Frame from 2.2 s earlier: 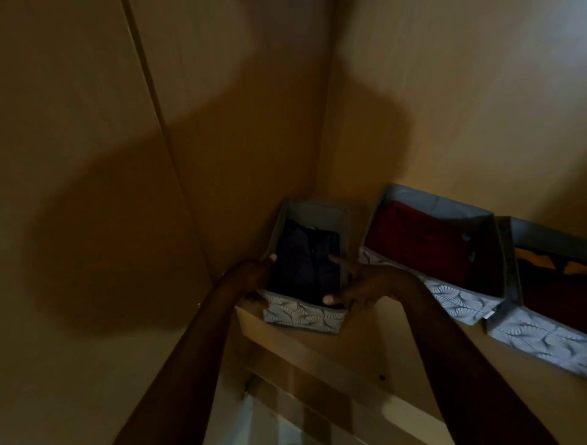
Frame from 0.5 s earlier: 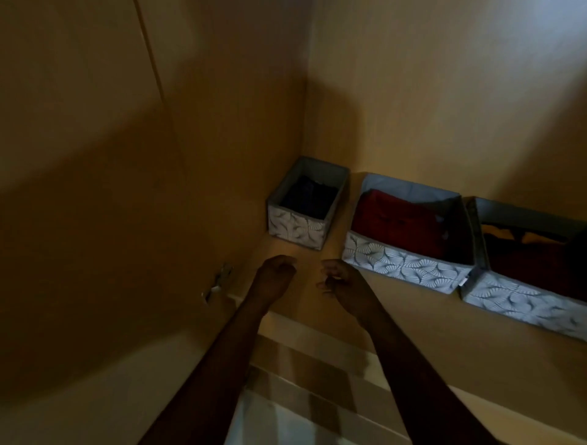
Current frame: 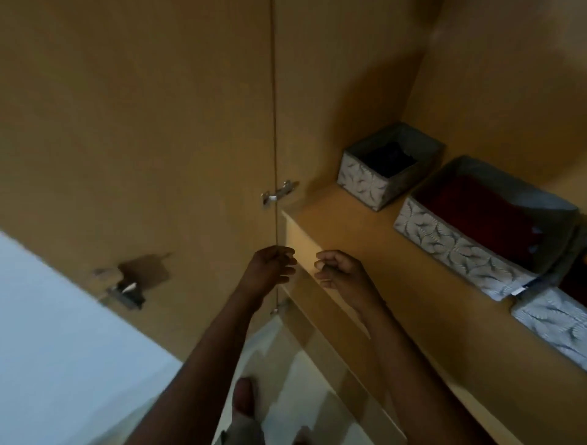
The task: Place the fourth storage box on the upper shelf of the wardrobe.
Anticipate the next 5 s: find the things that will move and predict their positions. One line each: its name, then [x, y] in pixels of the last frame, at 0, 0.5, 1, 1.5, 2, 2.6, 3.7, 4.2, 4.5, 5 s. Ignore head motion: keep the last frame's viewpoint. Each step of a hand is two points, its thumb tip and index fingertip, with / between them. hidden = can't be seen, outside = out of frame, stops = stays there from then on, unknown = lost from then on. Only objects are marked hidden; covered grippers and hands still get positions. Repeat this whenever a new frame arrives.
left hand: [283, 257]/[294, 256] [120, 435]/[138, 423] outside unknown
right hand: [320, 265]/[316, 258] [171, 399]/[166, 395] outside unknown

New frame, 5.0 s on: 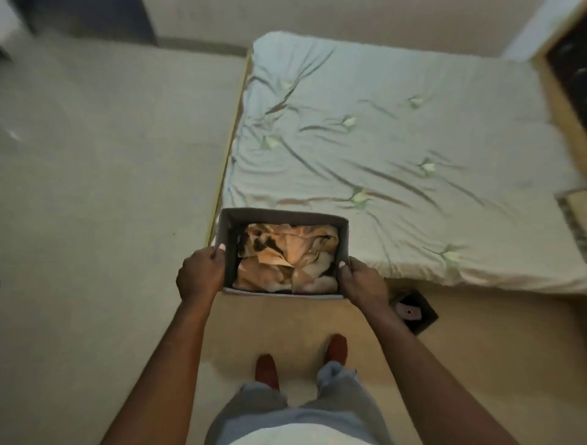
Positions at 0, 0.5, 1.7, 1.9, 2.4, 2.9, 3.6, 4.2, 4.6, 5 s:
wide patterned storage box with peach clothes: [283, 253] [440, 296] outside outside hidden hidden hidden hidden hidden hidden
left hand: [219, 245]/[217, 261] [383, 240]/[370, 258] outside outside unknown
right hand: [343, 263]/[341, 265] [521, 346]/[509, 367] outside outside unknown

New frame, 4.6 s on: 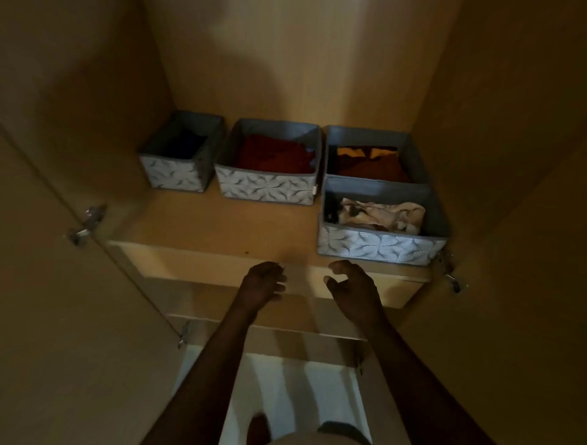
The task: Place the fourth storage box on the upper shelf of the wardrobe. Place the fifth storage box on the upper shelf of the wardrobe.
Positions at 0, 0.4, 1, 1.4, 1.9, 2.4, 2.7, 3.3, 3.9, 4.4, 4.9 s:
left hand: [283, 266]/[285, 271] [234, 386]/[240, 383] outside unknown
right hand: [326, 279]/[327, 269] [288, 348]/[287, 345] outside unknown

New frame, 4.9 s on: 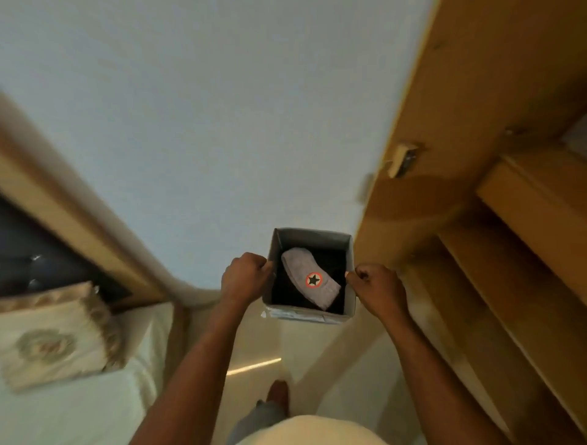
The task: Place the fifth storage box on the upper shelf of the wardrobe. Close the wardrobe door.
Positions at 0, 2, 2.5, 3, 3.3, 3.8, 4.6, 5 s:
small square storage box with star-logo sock: [310, 275] outside outside outside stops
left hand: [269, 263]/[263, 282] outside outside outside outside outside outside outside
right hand: [348, 273]/[364, 291] outside outside outside outside outside outside outside

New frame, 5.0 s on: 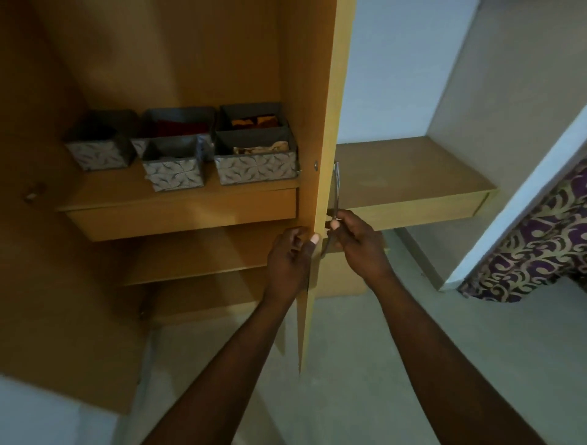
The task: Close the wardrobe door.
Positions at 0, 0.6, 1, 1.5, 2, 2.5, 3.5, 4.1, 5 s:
wooden wardrobe door with handle and keyhole: [316, 165] [265, 136] [255, 123] [252, 116] [245, 106] [243, 109] [168, 201] stops
wooden wardrobe door with handle and inner latch: [50, 275] [50, 275] [50, 275] [50, 275] [50, 275] [50, 275] outside outside outside
left hand: [314, 235]/[309, 232] [171, 203]/[184, 202] [146, 160]/[163, 165] [148, 138]/[168, 151] [152, 134]/[170, 141] [148, 151]/[156, 159] outside outside [73, 162]/[87, 173]
right hand: [333, 222]/[326, 216] [197, 199]/[206, 204] [171, 172]/[178, 178] [167, 153]/[173, 156] [169, 146]/[172, 147] [171, 163]/[179, 164] outside outside [102, 181]/[125, 182]

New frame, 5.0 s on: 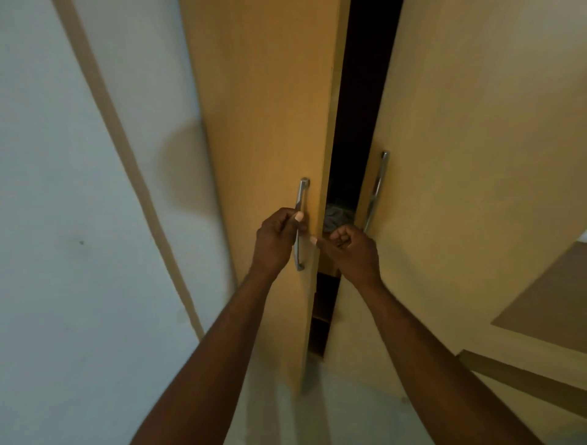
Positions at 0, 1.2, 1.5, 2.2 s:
wooden wardrobe door with handle and keyhole: [459, 193] [470, 181] [472, 182] [476, 179]
wooden wardrobe door with handle and inner latch: [271, 165] [280, 160] [283, 157] [287, 155]
left hand: [299, 213]/[303, 224] [343, 183]/[345, 191] [349, 178]/[350, 185] [350, 176]/[349, 188]
right hand: [313, 238]/[331, 242] [367, 208]/[371, 206] [367, 201]/[373, 199] [367, 198]/[375, 192]

